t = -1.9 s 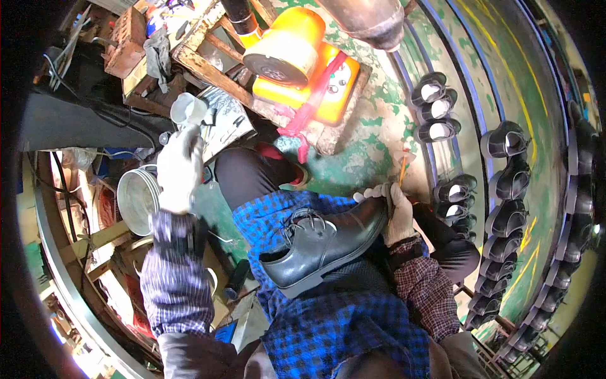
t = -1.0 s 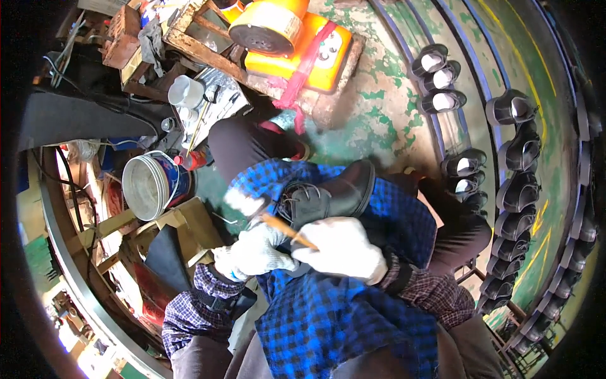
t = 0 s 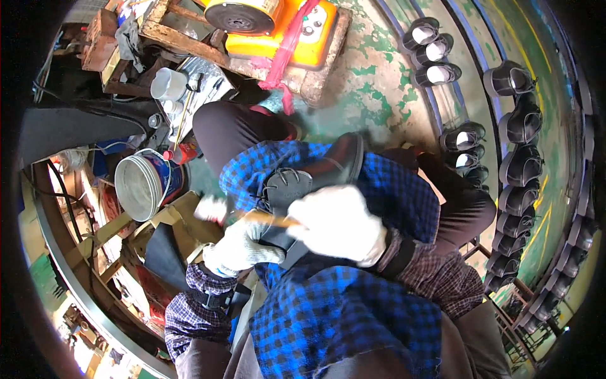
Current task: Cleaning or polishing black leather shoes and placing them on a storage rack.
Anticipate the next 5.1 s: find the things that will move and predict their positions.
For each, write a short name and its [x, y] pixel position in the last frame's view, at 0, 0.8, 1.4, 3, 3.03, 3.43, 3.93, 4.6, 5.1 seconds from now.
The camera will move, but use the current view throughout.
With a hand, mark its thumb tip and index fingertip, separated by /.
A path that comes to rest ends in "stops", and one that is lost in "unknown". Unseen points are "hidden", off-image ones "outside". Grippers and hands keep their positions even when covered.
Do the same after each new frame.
wooden-handled polishing dauber: [259, 218] [236, 249] [242, 259] [257, 196] [262, 197] [295, 159] [391, 107] [517, 178] [483, 220]
black leather lace-up shoe: [305, 191] [302, 193] [303, 191] [300, 214] [300, 215] [310, 204] [301, 194] [372, 194] [448, 116]
left hand: [286, 262]/[296, 231] [278, 264]/[280, 241] [282, 269]/[287, 241] [283, 250]/[285, 213] [282, 251]/[285, 214] [284, 257]/[293, 225] [280, 267]/[291, 251] [298, 250]/[291, 199] [426, 123]/[426, 122]
right hand: [292, 228]/[307, 221] [273, 242]/[275, 229] [282, 250]/[287, 240] [291, 204]/[297, 191] [296, 200]/[302, 187] [329, 160]/[337, 151] [371, 127]/[352, 129] [499, 183]/[489, 177] [467, 223]/[464, 228]

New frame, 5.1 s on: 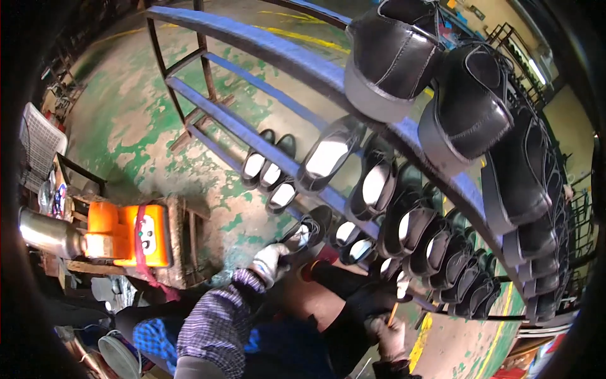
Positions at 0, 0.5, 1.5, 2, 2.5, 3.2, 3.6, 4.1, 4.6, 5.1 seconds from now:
wooden-handled polishing dauber: [396, 305] [411, 303] [265, 240] [239, 241] [245, 312] [175, 166] [192, 184] [266, 125] [201, 184] [170, 158]
black leather lace-up shoe: [305, 235] [322, 209] stops
black leather lace-up shoe: [347, 230] [339, 241] [190, 292] [173, 303] [179, 356] [136, 249] [143, 262] [180, 210] [144, 259] [147, 257]
left hand: [287, 255]/[290, 252] [347, 257]/[345, 251] [185, 327]/[162, 300] [173, 342]/[151, 308] outside/[147, 345] [144, 308]/[130, 270] [125, 307]/[149, 301] [144, 258]/[162, 244] [129, 293]/[149, 298] [152, 301]/[177, 296]
right hand: [375, 320]/[373, 327] [380, 318]/[379, 320] [254, 247]/[254, 249] [226, 240]/[225, 238] [237, 326]/[240, 333] [164, 174]/[169, 177] [183, 189]/[187, 174] [256, 116]/[251, 128] [186, 190]/[194, 172] [160, 172]/[164, 173]

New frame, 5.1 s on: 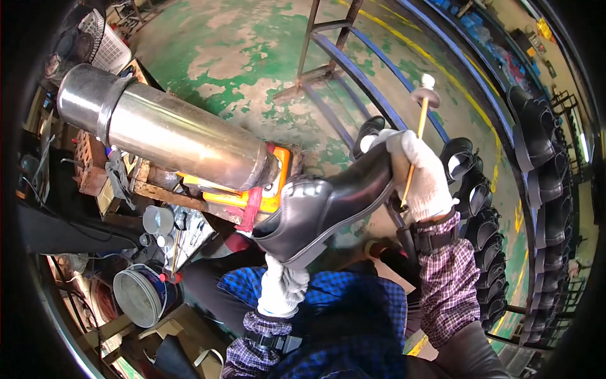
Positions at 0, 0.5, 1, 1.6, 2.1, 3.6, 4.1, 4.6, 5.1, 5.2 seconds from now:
wooden-handled polishing dauber: [419, 133] [372, 89] [448, 177] [478, 251] [432, 326] [440, 297] [420, 245] [416, 246] [412, 247] [433, 259]
black leather lace-up shoe: [322, 208] [308, 191] [362, 232] [360, 307] [364, 346] [438, 301] [411, 249] [424, 216] stops
black leather lace-up shoe: [430, 240] [430, 240] [430, 240] [430, 240] [430, 240] [430, 240] [430, 240] [424, 249] [419, 258] [428, 268]
left hand: [267, 255]/[296, 251] [259, 245]/[296, 241] [267, 273]/[286, 262] [312, 354]/[323, 298] [322, 372]/[330, 315] [413, 319]/[400, 302] [328, 312]/[320, 292] [309, 307]/[306, 290] [309, 318]/[304, 302] [323, 313]/[324, 298]
right hand: [407, 139]/[391, 137] [353, 91]/[347, 96] [443, 169]/[432, 185] [466, 252]/[445, 235] [367, 343]/[372, 338] [423, 313]/[418, 309] [410, 258]/[408, 264] [421, 246]/[420, 249] [410, 257]/[411, 266] [426, 273]/[426, 279]

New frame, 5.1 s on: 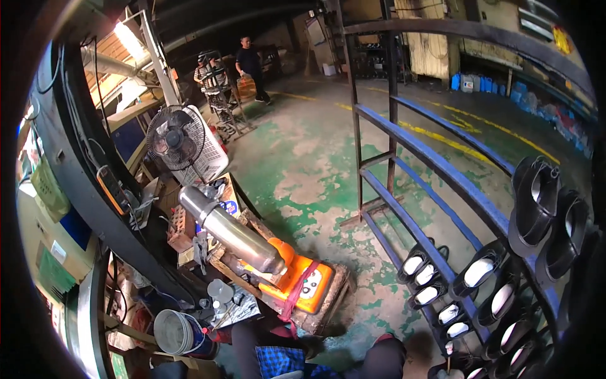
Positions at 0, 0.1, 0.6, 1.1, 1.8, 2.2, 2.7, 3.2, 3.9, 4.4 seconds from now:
wooden-handled polishing dauber: [449, 360] [459, 370] outside outside [400, 336] [384, 283] [360, 296] [427, 282] [360, 303] [354, 290]
black leather lace-up shoe: [453, 370] [449, 378] [369, 355] [285, 357] [324, 341] [321, 299] [297, 307] [363, 282] [300, 308] [328, 296]
left hand: outside/[301, 375] outside/[317, 376] [327, 373]/outside [297, 367]/[332, 348] [274, 346]/[299, 331] [282, 316]/[299, 300] [260, 322]/[289, 329] [315, 286]/[335, 294] [273, 331]/[292, 340] [284, 329]/[308, 329]
right hand: [445, 370]/outside outside outside outside/[390, 374] [418, 309]/[411, 307] [395, 257]/[391, 268] [359, 268]/[350, 271] [434, 243]/[431, 245] [363, 264]/[362, 263] [348, 273]/[343, 273]

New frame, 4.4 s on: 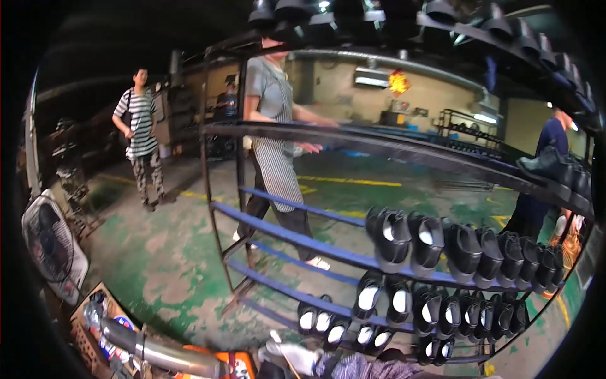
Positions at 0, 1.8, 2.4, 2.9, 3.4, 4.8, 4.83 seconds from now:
wooden-handled polishing dauber: [284, 355] outside outside [431, 350] [393, 376] [407, 370] [405, 367]
black leather lace-up shoe: [272, 370] outside outside outside outside outside outside
right hand: [269, 346]/[265, 348] outside outside [421, 351]/[422, 350] outside/[388, 378] [394, 378]/[397, 370] [391, 376]/[395, 368]

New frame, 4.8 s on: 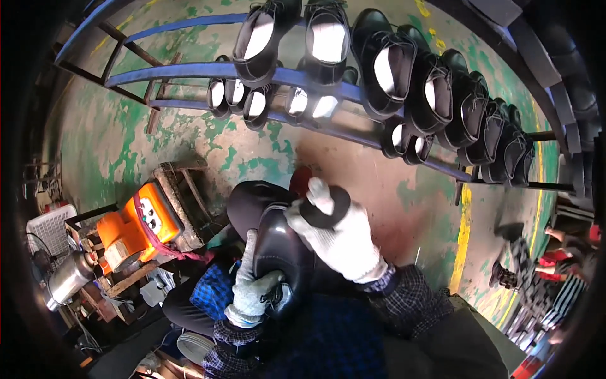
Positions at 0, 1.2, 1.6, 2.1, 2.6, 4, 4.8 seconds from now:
wooden-handled polishing dauber: [324, 207] [315, 214] [370, 264] [400, 225] [391, 147] [217, 218] [134, 192]
black leather lace-up shoe: [282, 267] [277, 265] [274, 255] [375, 227] [354, 128] hidden hidden
black leather lace-up shoe: [396, 135] [396, 135] [396, 135] [396, 135] hidden [258, 246] [200, 218]
left hand: [279, 280]/[256, 231] [275, 283]/[252, 233] [274, 276]/[249, 219] [379, 227]/[355, 203] [262, 273]/[276, 241] [203, 341]/[199, 283] [153, 287]/[162, 265]
right hand: [294, 226]/[301, 209] [294, 229]/[300, 211] [355, 266]/[338, 249] [401, 222]/[386, 224] [391, 132]/[387, 132] [200, 208]/[195, 184] [111, 183]/[122, 178]

